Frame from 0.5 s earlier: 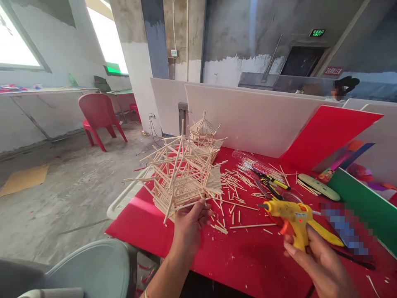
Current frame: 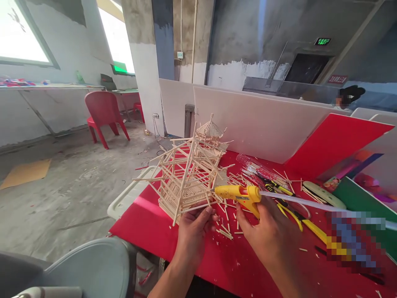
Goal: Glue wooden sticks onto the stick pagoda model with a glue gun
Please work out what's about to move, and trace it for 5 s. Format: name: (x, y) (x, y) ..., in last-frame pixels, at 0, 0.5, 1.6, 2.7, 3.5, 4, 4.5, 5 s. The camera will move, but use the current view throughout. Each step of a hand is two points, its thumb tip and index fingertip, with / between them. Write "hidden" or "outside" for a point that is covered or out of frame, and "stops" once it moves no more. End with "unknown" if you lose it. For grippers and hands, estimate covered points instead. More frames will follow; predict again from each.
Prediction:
yellow hot glue gun: (243, 195) (222, 193) (224, 194) (240, 206) (258, 210) (267, 209) (274, 211) (277, 214)
left hand: (214, 207)/(210, 205) (211, 211)/(206, 209) (209, 210)/(205, 208) (212, 210)/(207, 207) (214, 207)/(208, 206) (213, 208)/(206, 205) (212, 206)/(207, 207) (210, 198)/(206, 212)
right hand: (242, 205)/(250, 198) (239, 204)/(241, 196) (238, 206)/(241, 198) (246, 218)/(249, 215) (246, 223)/(260, 216) (254, 222)/(270, 219) (258, 224)/(276, 220) (260, 228)/(276, 222)

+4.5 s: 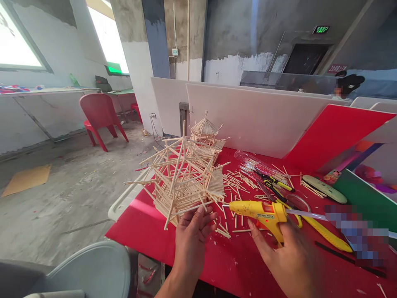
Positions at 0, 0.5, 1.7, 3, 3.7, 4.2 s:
yellow hot glue gun: (265, 213) (267, 215) (271, 217) (285, 244) (284, 248) (284, 248)
left hand: (206, 207)/(202, 208) (203, 199)/(200, 214) (206, 197)/(199, 207) (222, 230)/(229, 232) (218, 230)/(214, 227) (215, 227)/(210, 233)
right hand: (253, 224)/(271, 219) (255, 228)/(272, 221) (259, 231)/(272, 217) (286, 258)/(290, 261) (227, 231)/(227, 236) (216, 234)/(215, 240)

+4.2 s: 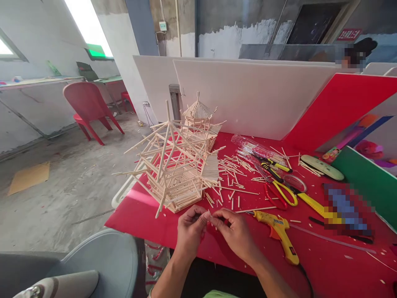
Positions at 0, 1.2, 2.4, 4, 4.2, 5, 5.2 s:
short wooden stick: (207, 215) (210, 215) (212, 216) (210, 215) (216, 218) (211, 219) (209, 222)
short wooden stick: (214, 216) (229, 221) (218, 217) (236, 238) stops
left hand: (209, 212)/(205, 218) (205, 209)/(205, 212) (215, 213)/(210, 221) (215, 223)/(213, 223) (222, 226)/(220, 230) (215, 226)/(215, 232) (207, 229)/(212, 235)
right hand: (211, 218)/(210, 224) (234, 221)/(231, 222) (218, 222)/(212, 224) (281, 239)/(279, 234) (278, 232)/(278, 230) (214, 220)/(215, 227) (212, 215)/(213, 220)

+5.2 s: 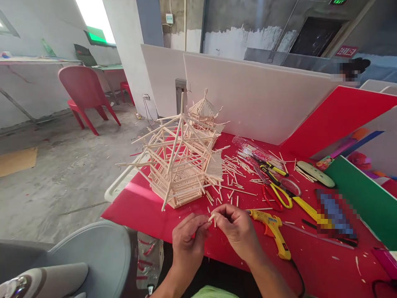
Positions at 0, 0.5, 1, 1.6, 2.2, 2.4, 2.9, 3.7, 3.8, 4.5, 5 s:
yellow hot glue gun: (272, 224) (272, 224) (272, 224) (272, 224) (272, 224) (272, 224) (272, 224) (269, 222) (268, 222) (284, 217) (271, 197)
short wooden stick: (212, 218) (212, 208) (218, 224) (222, 218) (231, 207) (226, 212) (228, 222) (220, 206) (220, 203) (208, 188) (207, 186)
left hand: (209, 224)/(215, 230) (213, 212)/(215, 217) (219, 217)/(221, 227) (219, 221)/(222, 225) (217, 219)/(212, 238) (228, 220)/(223, 230) (226, 219)/(223, 238) (221, 204)/(214, 204) (220, 203)/(212, 200) (214, 192)/(208, 191) (215, 189)/(208, 188)
right hand: (215, 211)/(214, 216) (227, 215)/(222, 211) (217, 208)/(216, 217) (223, 204)/(221, 212) (235, 195)/(229, 202) (227, 200)/(225, 208) (228, 204)/(227, 217) (277, 240)/(278, 234) (277, 242)/(279, 237) (281, 236)/(277, 228) (268, 215)/(266, 210)

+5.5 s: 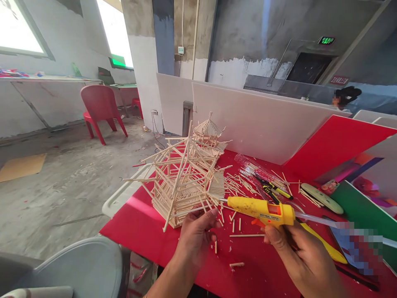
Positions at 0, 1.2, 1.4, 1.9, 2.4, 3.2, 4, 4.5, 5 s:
yellow hot glue gun: (267, 212) (249, 204) (250, 205) (259, 208) (270, 218) (267, 212) (246, 197) (240, 198) (235, 196)
short wooden stick: (210, 205) (211, 207) (212, 208) (218, 229) (219, 229) (213, 215) (213, 207) stops
left hand: (219, 210)/(212, 207) (217, 208)/(212, 205) (219, 211)/(209, 207) (230, 236)/(221, 236) (224, 240)/(215, 225) (217, 226)/(214, 224) (216, 214)/(213, 217) stops
right hand: (267, 228)/(264, 227) (256, 221)/(254, 212) (256, 221)/(253, 213) (263, 225)/(260, 216) (271, 235)/(267, 222) (269, 228)/(266, 217) (253, 211)/(253, 200) (249, 209)/(248, 200) (243, 208)/(246, 201)

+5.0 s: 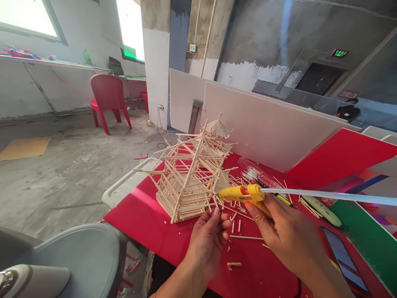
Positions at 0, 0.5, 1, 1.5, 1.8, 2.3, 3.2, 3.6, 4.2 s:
left hand: (219, 209)/(216, 213) (219, 210)/(216, 214) (219, 210)/(217, 212) (219, 210)/(216, 214) (218, 208)/(217, 212) (219, 207)/(217, 210) (220, 207)/(217, 210) (223, 207)/(219, 208) (225, 210)/(221, 207)
right hand: (251, 207)/(253, 202) (249, 205)/(252, 198) (248, 206)/(251, 200) (249, 202)/(253, 196) (248, 204)/(251, 197) (250, 203)/(252, 196) (250, 203)/(250, 196) (252, 200)/(251, 191) (253, 199)/(251, 190)

